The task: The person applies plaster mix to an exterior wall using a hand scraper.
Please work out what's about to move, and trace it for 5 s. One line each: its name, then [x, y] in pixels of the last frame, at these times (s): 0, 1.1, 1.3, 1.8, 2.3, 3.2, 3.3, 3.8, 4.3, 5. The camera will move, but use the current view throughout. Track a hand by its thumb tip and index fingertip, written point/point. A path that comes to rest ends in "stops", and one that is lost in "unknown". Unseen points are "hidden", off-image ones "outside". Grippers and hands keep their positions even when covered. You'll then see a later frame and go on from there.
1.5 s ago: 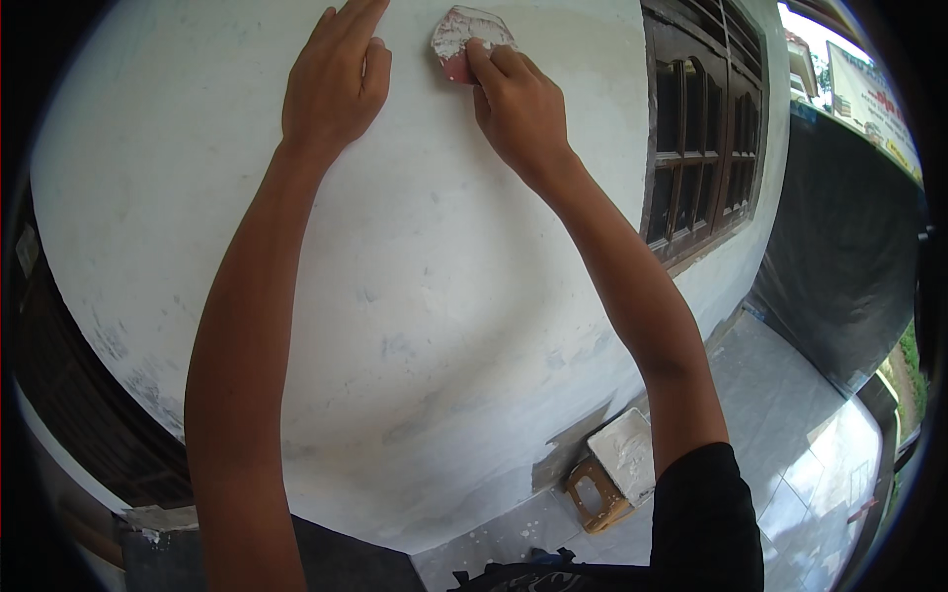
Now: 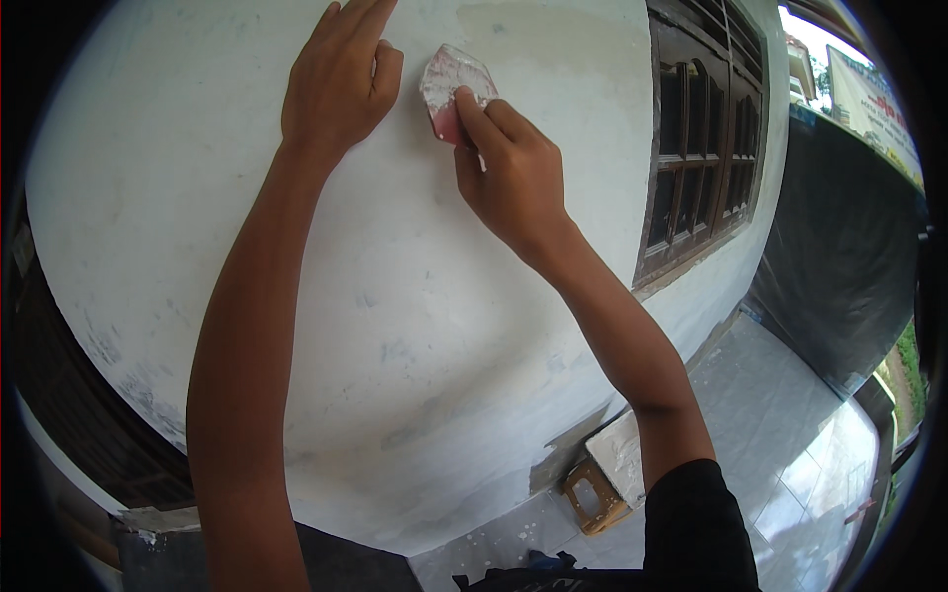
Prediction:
red plastic hand scraper: [456, 92] [453, 75] [480, 30] [484, 54] [460, 99] [644, 247] [662, 273] [691, 365] [670, 449] [629, 496]
right hand: [467, 139]/[461, 94] [474, 112]/[461, 80] [493, 71]/[485, 39] [497, 98]/[482, 62] [477, 140]/[461, 101] [651, 262]/[641, 250] [670, 285]/[660, 277] [697, 372]/[688, 370] [671, 454]/[666, 455] [630, 500]/[633, 502]

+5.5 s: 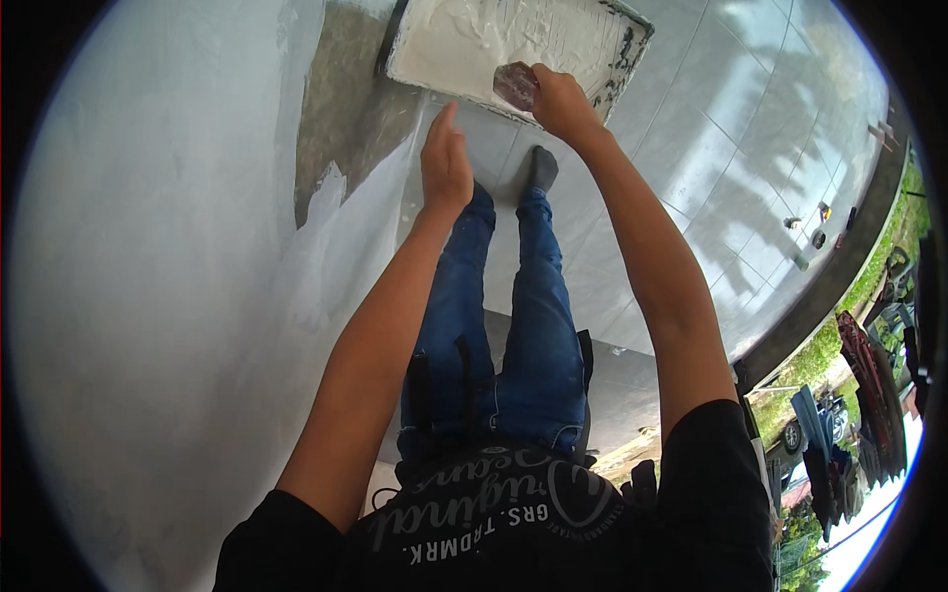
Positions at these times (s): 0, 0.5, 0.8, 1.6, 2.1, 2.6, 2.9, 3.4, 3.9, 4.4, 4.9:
red plastic hand scraper: [517, 86] [511, 82] [507, 78] [517, 78] [556, 83] [570, 99] [572, 523] outside hidden hidden hidden
right hand: [535, 92]/[534, 79] [513, 92]/[521, 71] [518, 85]/[515, 67] [525, 72]/[523, 64] [569, 82]/[545, 68] [608, 117]/[540, 58] [656, 520]/[583, 529] unknown

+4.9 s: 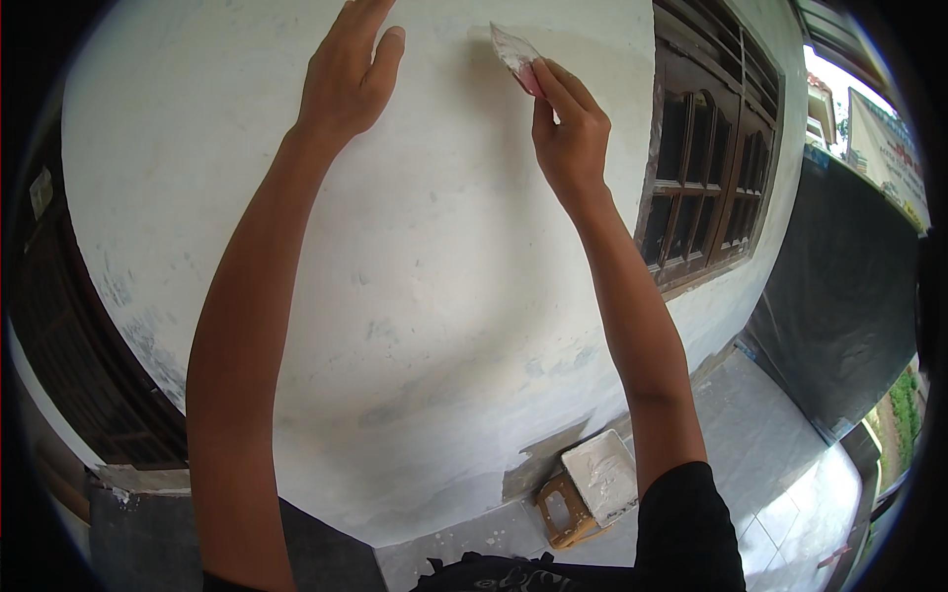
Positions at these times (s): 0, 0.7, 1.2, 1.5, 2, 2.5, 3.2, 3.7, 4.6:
red plastic hand scraper: [518, 58] [480, 101] [521, 53] [494, 74] [431, 138] [552, 65] [467, 97] [479, 73] [476, 63]
left hand: [381, 36]/outside [381, 58]/[381, 2] [342, 59]/[350, 7] [334, 67]/[343, 11] [333, 67]/[340, 11] stops
right hand: [540, 88]/[535, 64] [504, 135]/[491, 106] [542, 83]/[535, 57] [515, 108]/[506, 80] [472, 164]/[460, 138] [542, 89]/[542, 81] [489, 133]/[477, 100] [508, 108]/[494, 79] [502, 94]/[487, 66]

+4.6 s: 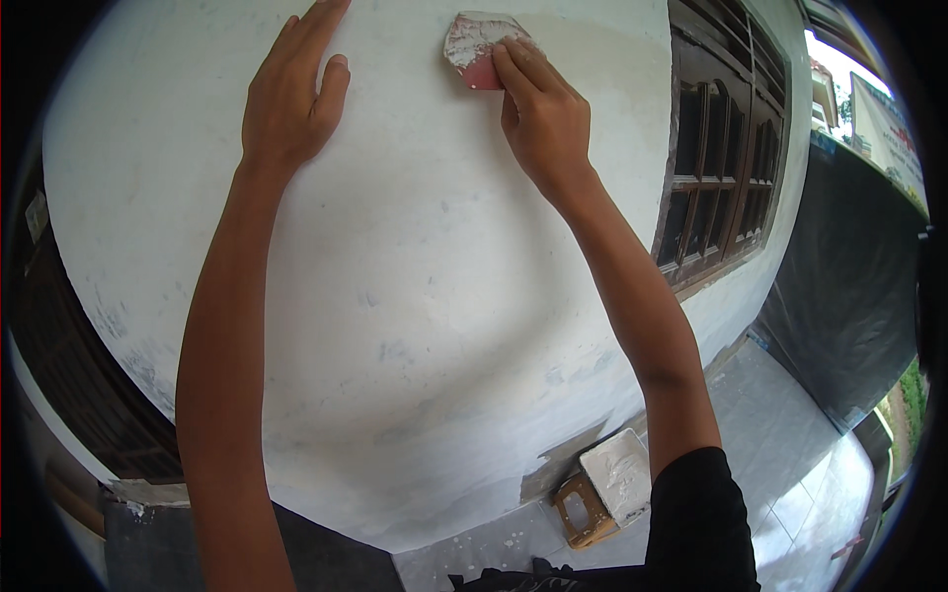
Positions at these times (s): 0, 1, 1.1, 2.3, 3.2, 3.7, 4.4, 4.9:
red plastic hand scraper: [483, 49] [456, 139] [449, 146] [576, 45] [484, 120] [519, 34] [554, 50] [497, 121]
right hand: [514, 83]/[496, 52] [504, 164]/[483, 128] [500, 165]/[477, 130] [573, 73]/[572, 59] [505, 167]/[494, 129] [546, 73]/[535, 38] [574, 90]/[563, 52] [524, 158]/[507, 113]

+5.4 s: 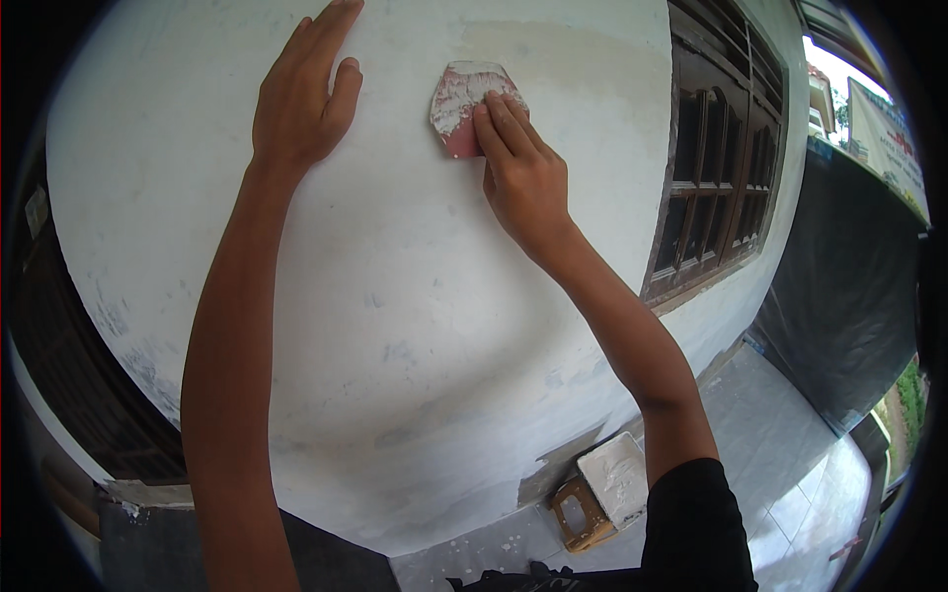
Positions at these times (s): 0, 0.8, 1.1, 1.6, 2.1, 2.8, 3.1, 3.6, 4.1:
red plastic hand scraper: [472, 107] [466, 157] [467, 44] [471, 113] [470, 149] [498, 132] [508, 65] [467, 149] [492, 108]
right hand: [496, 144]/[480, 107] [495, 181]/[471, 146] [491, 88]/[475, 53] [488, 153]/[467, 116] [488, 179]/[470, 144] [512, 171]/[501, 132] [519, 106]/[508, 65] [488, 184]/[468, 144] [504, 146]/[490, 111]

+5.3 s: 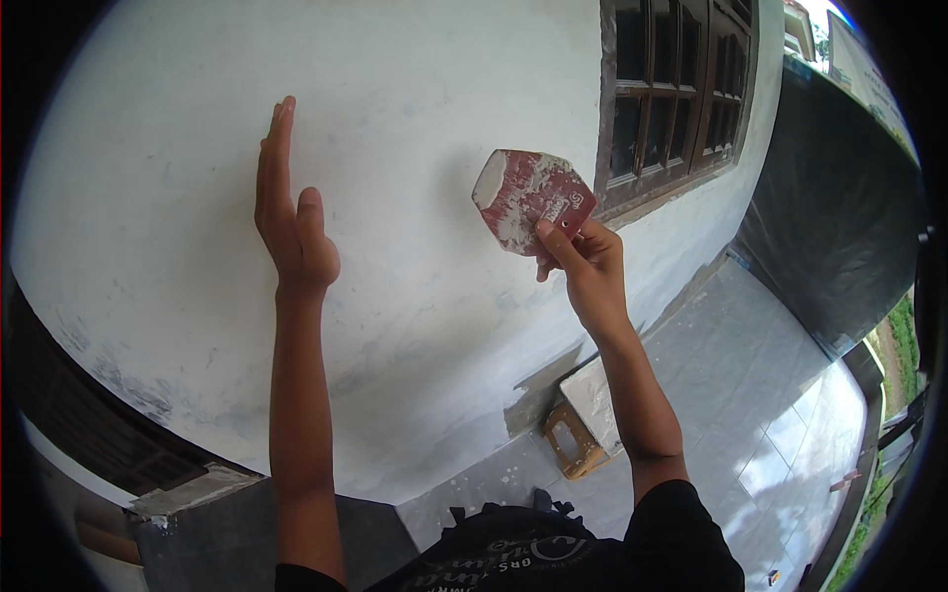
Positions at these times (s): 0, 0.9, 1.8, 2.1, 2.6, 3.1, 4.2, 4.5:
red plastic hand scraper: [532, 201] [639, 384] [580, 432] [574, 442] [590, 458] [601, 453] [598, 432] [593, 433]
left hand: [306, 181]/[291, 103] [582, 364]/[584, 334] [550, 428]/[558, 417] [545, 431]/[553, 419] [549, 437]/[557, 425] [544, 440]/[554, 427] stops
right hand: [542, 222]/[532, 227] [637, 393]/[631, 393] [578, 444]/[582, 435] [571, 454]/[575, 446] [585, 462]/[581, 463] [604, 462]/[604, 462] [606, 431]/[606, 437] [601, 435]/[603, 438]

